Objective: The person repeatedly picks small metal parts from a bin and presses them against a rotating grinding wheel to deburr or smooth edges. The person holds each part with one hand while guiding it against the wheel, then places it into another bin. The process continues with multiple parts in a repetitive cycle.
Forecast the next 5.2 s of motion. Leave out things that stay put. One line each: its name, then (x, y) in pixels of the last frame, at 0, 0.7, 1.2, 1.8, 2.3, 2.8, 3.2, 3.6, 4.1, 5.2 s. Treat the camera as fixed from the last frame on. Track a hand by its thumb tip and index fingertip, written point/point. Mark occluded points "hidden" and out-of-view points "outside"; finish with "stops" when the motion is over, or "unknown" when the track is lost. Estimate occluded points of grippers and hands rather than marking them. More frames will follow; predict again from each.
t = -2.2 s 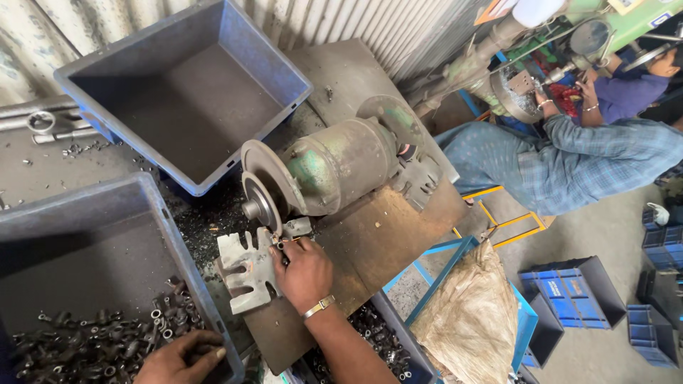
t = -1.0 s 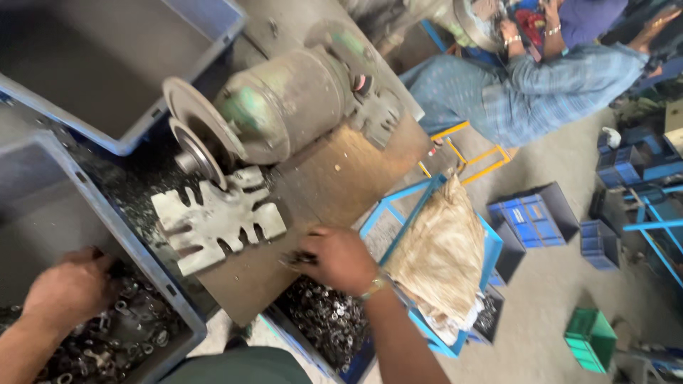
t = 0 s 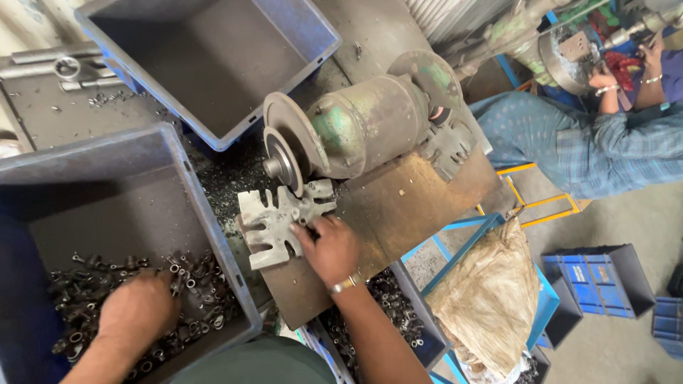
small dark metal eyelet part: (302, 222) (295, 210) (287, 203) hidden hidden hidden hidden hidden hidden hidden
small dark metal eyelet part: hidden hidden hidden (267, 274) (299, 216) (300, 211) hidden hidden hidden hidden
small dark metal eyelet part: hidden hidden hidden hidden hidden hidden hidden (288, 253) (299, 216) (285, 217)
left hand: (181, 294)/(169, 283) (181, 302)/(174, 288) (190, 324)/(176, 305) (209, 312)/(205, 279) (95, 325)/(99, 290) (94, 334)/(99, 290) (184, 313)/(183, 297) (218, 300)/(208, 281) (123, 305)/(112, 277) (127, 287)/(135, 274)
right hand: (295, 228)/(313, 226) (288, 216)/(308, 224) (280, 210)/(300, 212) (261, 284)/(273, 266) (290, 222)/(308, 227) (292, 218)/(307, 216) (269, 294)/(274, 268) (282, 261)/(295, 250) (292, 222)/(310, 227) (276, 226)/(295, 222)

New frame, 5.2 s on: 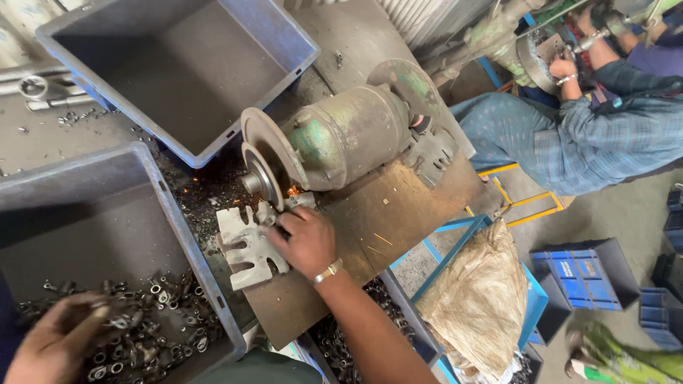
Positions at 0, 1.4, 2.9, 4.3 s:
small dark metal eyelet part: (115, 316) (285, 222) hidden hidden
left hand: (109, 302)/(117, 288) (75, 338)/(73, 317) (116, 324)/(100, 304) (208, 314)/(208, 296)
right hand: (264, 232)/(284, 227) (276, 229)/(295, 231) (262, 325)/(275, 314) (273, 223)/(293, 230)

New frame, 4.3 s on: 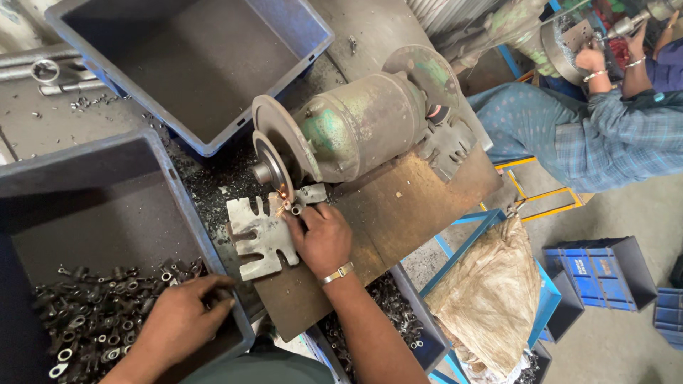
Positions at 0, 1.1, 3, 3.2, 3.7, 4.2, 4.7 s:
small dark metal eyelet part: hidden hidden (299, 260) (293, 264) (280, 203) (288, 271) hidden
small dark metal eyelet part: hidden hidden hidden (213, 308) (209, 333) (192, 336) (256, 286)
left hand: (220, 304)/(220, 286) (193, 260)/(188, 270) (219, 301)/(215, 291) (224, 306)/(218, 294) (210, 333)/(203, 318) (205, 322)/(200, 323) (240, 302)/(238, 291)
right hand: (285, 215)/(305, 223) (244, 300)/(252, 267) (302, 278)/(309, 268) (302, 276)/(312, 268) (273, 214)/(293, 214) (293, 255)/(291, 246) (261, 299)/(272, 284)

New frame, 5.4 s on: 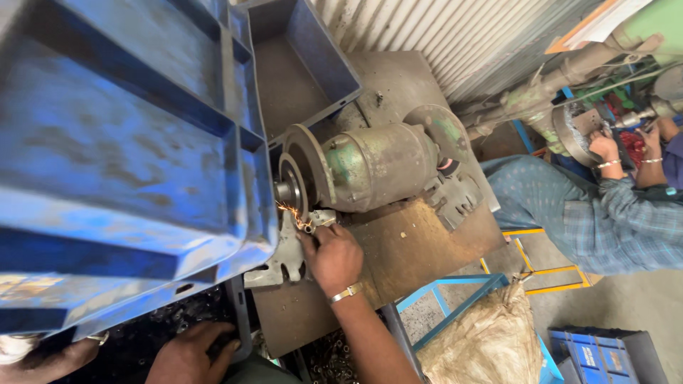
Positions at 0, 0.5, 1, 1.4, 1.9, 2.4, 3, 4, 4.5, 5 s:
small dark metal eyelet part: (307, 227) (283, 226) hidden hidden hidden hidden hidden hidden hidden hidden
small dark metal eyelet part: hidden hidden (114, 309) (198, 311) (199, 307) (307, 236) (304, 231) hidden hidden hidden
small dark metal eyelet part: hidden hidden hidden hidden hidden hidden hidden (205, 316) (316, 248) (308, 235)
left hand: (236, 348)/(232, 325) (223, 344)/(219, 325) (137, 310)/(128, 294) (163, 319)/(176, 297) (182, 314)/(188, 291) (217, 336)/(217, 314) (196, 352)/(197, 327) (176, 296)/(180, 289) (217, 335)/(212, 321) (214, 342)/(213, 323)
right hand: (301, 234)/(318, 236) (280, 236)/(299, 236) (326, 329)/(336, 316) (198, 333)/(207, 290) (207, 322)/(218, 294) (296, 241)/(314, 247) (295, 229)/(307, 224) (211, 335)/(217, 298) (301, 252)/(323, 249) (299, 240)/(312, 240)

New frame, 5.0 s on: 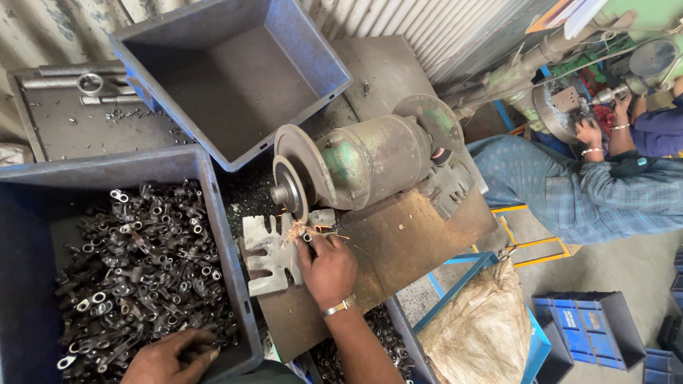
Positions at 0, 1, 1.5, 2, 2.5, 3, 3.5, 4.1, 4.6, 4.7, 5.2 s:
small dark metal eyelet part: (306, 237) (305, 290) (315, 308) (309, 322) (286, 359) hidden hidden hidden hidden hidden hidden
small dark metal eyelet part: hidden hidden hidden hidden hidden (259, 328) (305, 238) (305, 228) (316, 268) (313, 266) (306, 227)
left hand: (220, 351)/(217, 332) (193, 318)/(180, 292) (193, 290)/(192, 283) (193, 300)/(191, 290) (179, 326)/(177, 306) (236, 314)/(239, 313) (239, 337)/(233, 326) (208, 342)/(203, 325) (164, 271)/(171, 263) (163, 268)/(170, 261) (151, 277)/(164, 261)
right hand: (298, 242)/(311, 241) (332, 275)/(323, 267) (304, 305)/(301, 304) (289, 324)/(294, 318) (269, 367)/(275, 363) (258, 353)/(271, 316) (298, 246)/(312, 246) (298, 235)/(313, 236) (313, 280)/(322, 269) (316, 281)/(326, 272) (302, 239)/(320, 233)

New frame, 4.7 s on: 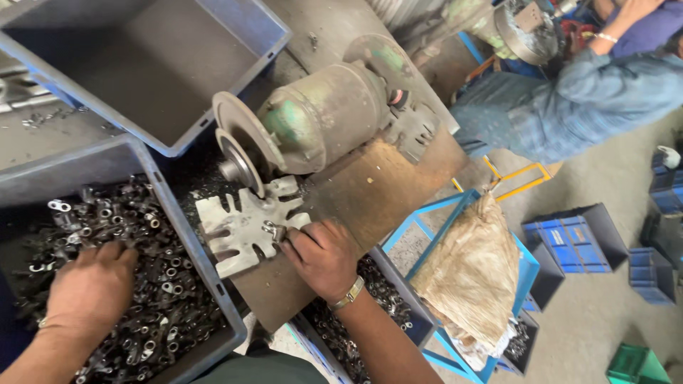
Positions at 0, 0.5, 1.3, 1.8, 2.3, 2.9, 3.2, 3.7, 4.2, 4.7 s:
small dark metal eyelet part: (276, 231) (267, 195) hidden hidden hidden hidden hidden hidden hidden hidden
small dark metal eyelet part: hidden hidden (198, 299) (280, 221) (266, 204) (270, 212) hidden hidden hidden hidden
small dark metal eyelet part: hidden hidden hidden hidden hidden hidden (204, 303) (269, 217) (269, 199) (289, 236)
left hand: (124, 265)/(131, 256) (112, 275)/(124, 257) (184, 293)/(191, 299) (188, 326)/(173, 307) (171, 349)/(161, 322) (163, 326)/(151, 308) (197, 324)/(195, 300) (194, 324)/(191, 298) (197, 339)/(198, 312) (196, 326)/(196, 306)
right hand: (284, 246)/(291, 234) (265, 208)/(284, 198) (304, 309)/(316, 277) (270, 229)/(291, 228) (260, 212)/(276, 214) (253, 218)/(267, 211) (219, 317)/(218, 282) (259, 221)/(280, 224) (262, 206)/(282, 205) (282, 238)/(285, 225)

